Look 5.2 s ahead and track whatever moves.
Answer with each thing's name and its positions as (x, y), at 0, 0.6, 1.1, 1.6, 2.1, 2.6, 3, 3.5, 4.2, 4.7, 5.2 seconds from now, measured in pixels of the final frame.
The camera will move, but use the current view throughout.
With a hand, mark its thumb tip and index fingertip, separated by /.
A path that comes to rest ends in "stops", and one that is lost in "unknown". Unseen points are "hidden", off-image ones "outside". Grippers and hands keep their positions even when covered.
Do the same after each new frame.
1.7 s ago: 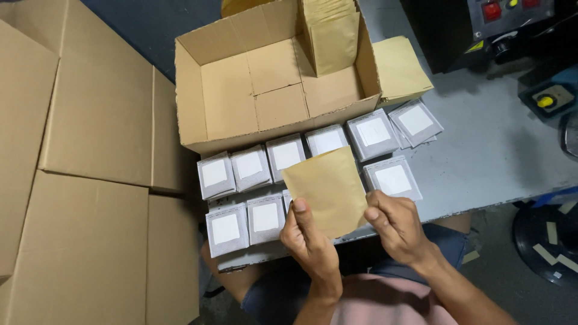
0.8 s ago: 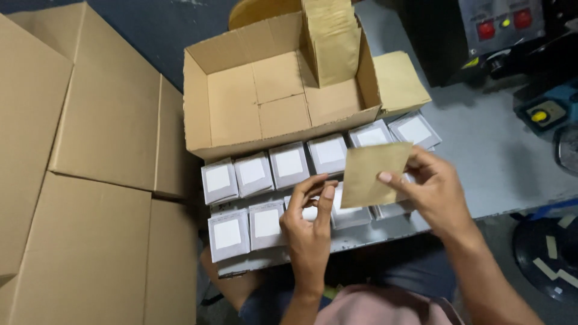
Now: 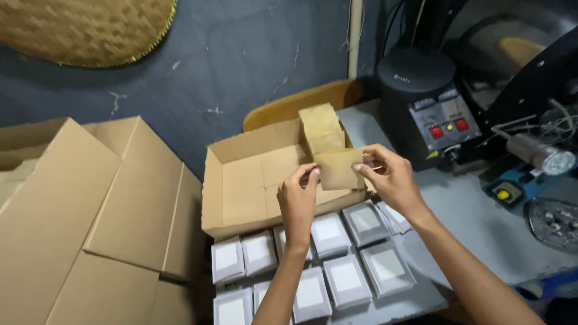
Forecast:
tan paper envelope: (340, 169) (327, 155) stops
tan paper envelope: (390, 168) (390, 168) (390, 168) (390, 168) (370, 166) (374, 167) (375, 166) (384, 198) (343, 254) (343, 260) (356, 261)
left hand: (318, 169)/(319, 165) (309, 165)/(311, 154) (316, 169)/(308, 151) (314, 168)/(304, 151) (320, 163)/(300, 144) (325, 195)/(304, 174) (321, 207)/(303, 187) (365, 229)/(347, 207) (318, 260)/(319, 269) (314, 267)/(315, 264) (323, 264)/(326, 263)
right hand: (355, 167)/(358, 152) (342, 146)/(344, 144) (345, 148)/(346, 146) (346, 146)/(346, 139) (376, 169)/(387, 150) (378, 181)/(393, 159) (387, 174)/(397, 144) (395, 219)/(407, 204) (382, 257)/(392, 241) (376, 269)/(372, 256) (388, 265)/(385, 265)

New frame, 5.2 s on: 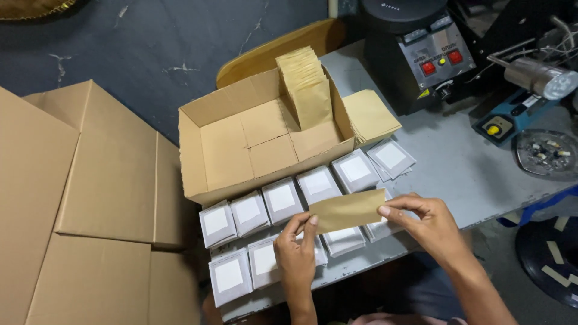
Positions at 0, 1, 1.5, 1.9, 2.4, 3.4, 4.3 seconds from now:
tan paper envelope: (348, 211) (372, 210) (360, 228) (361, 221) (333, 212) (320, 206) (312, 205)
left hand: (315, 218)/(318, 216) (330, 224)/(328, 215) (322, 216)/(328, 215) (321, 215)/(321, 204) (349, 227)/(300, 186) (330, 211)/(287, 190) (315, 209)/(275, 194)
right hand: (382, 211)/(378, 212) (411, 195)/(383, 202) (392, 214)/(375, 229) (397, 206)/(369, 213) (355, 256)/(345, 235) (368, 239)/(362, 221) (391, 174)/(413, 156)

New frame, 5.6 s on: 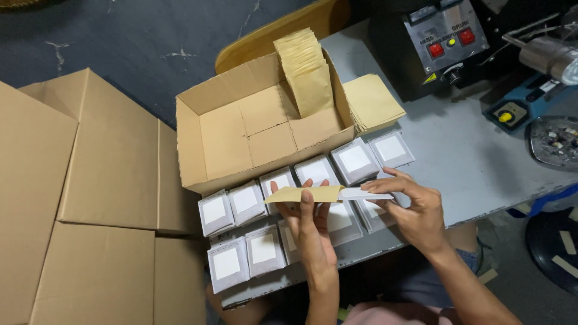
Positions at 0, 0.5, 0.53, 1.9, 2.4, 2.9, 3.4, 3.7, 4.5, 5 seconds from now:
tan paper envelope: (304, 194) (313, 197) (313, 197) (317, 200) (348, 199) (358, 212) (357, 226) (359, 227) (368, 209) (336, 219)
left hand: (305, 195)/(272, 185) (320, 196)/(280, 184) (320, 196)/(280, 185) (326, 196)/(284, 182) (303, 204)/(308, 195) (316, 213)/(326, 212) (316, 224)/(329, 229) (315, 226)/(332, 230) (322, 232)/(347, 220) (310, 219)/(315, 248)
right hand: (375, 198)/(372, 191) (361, 209)/(356, 199) (361, 209)/(355, 198) (353, 222)/(350, 204) (373, 206)/(376, 188) (394, 189)/(398, 214) (391, 198)/(401, 229) (394, 195)/(404, 225) (400, 169)/(398, 194) (364, 206)/(372, 226)

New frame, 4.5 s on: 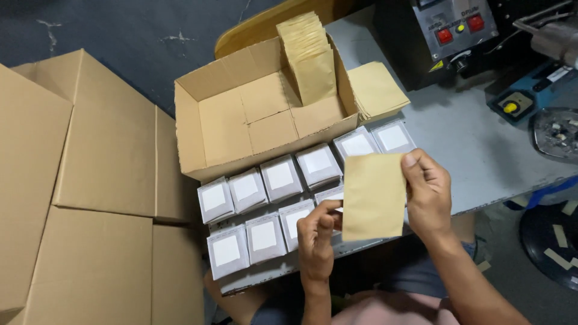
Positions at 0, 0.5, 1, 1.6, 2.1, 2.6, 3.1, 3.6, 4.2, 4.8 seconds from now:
tan paper envelope: (374, 197) (340, 206) (341, 204) (351, 202) (364, 208) (375, 207) (384, 152) (334, 79) (309, 87) (308, 83)
left hand: (329, 218)/(352, 207) (315, 206)/(319, 236) (329, 212)/(335, 212) (356, 234)/(343, 200) (360, 237)/(357, 210) (363, 230)/(355, 212) (341, 218)/(337, 201) (293, 116)/(282, 92) (289, 89)/(291, 84) (297, 92)/(291, 77)
right hand: (407, 156)/(405, 182) (369, 194)/(376, 214) (373, 211)/(382, 233) (387, 211)/(393, 233) (388, 208)/(381, 199) (384, 203)/(379, 190) (398, 146)/(395, 128) (345, 70)/(350, 58) (323, 80)/(324, 62) (321, 76)/(324, 54)

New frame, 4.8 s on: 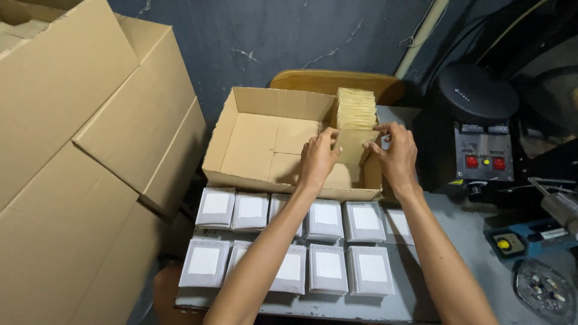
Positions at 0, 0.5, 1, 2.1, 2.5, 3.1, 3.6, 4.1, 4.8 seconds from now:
tan paper envelope: hidden hidden (396, 174) (424, 202) (364, 230) (341, 245) (346, 252) (350, 260) (353, 269)
left hand: (339, 149)/(340, 135) (339, 148)/(337, 132) (336, 146)/(334, 129) (376, 240)/(359, 207) (338, 235)/(332, 247) (313, 239)/(315, 244) (316, 245)/(316, 250) (318, 259)/(318, 258) (334, 274)/(325, 245)
right hand: (366, 146)/(377, 131) (369, 146)/(385, 130) (396, 188)/(417, 168) (423, 212)/(433, 215) (398, 244)/(398, 241) (376, 258)/(393, 249) (380, 256)/(378, 257) (390, 271)/(375, 258) (388, 284)/(366, 260)

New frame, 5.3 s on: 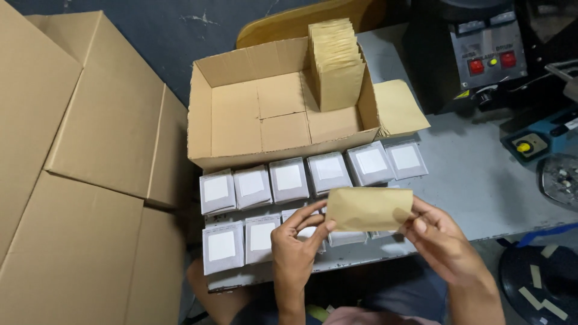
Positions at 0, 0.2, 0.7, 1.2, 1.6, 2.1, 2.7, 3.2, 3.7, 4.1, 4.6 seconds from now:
tan paper envelope: (369, 209) (371, 211) (329, 216) (318, 215) (314, 210) (311, 208) (312, 201) (311, 203) (314, 198) (311, 193) (318, 194)
white filter sachet: (406, 159) (406, 159) (406, 159) (406, 159) (406, 159) (406, 159) (407, 162) (414, 164) (432, 167) (385, 198) (379, 205)
left hand: (336, 222)/(325, 201) (332, 223)/(325, 203) (323, 235)/(289, 184) (318, 217)/(288, 185) (313, 212)/(283, 184) (310, 209)/(281, 184) (307, 201)/(282, 179) (305, 203)/(280, 180) (305, 197)/(283, 181) (299, 191)/(276, 178) (312, 192)/(284, 178)
right hand: (414, 222)/(387, 195) (420, 220)/(392, 194) (349, 284)/(344, 223) (336, 282)/(333, 221) (345, 276)/(342, 226) (417, 171)/(421, 161) (398, 173)/(421, 160) (407, 177)/(435, 143) (424, 174)/(428, 159) (389, 206)/(396, 194) (387, 216)/(384, 205)

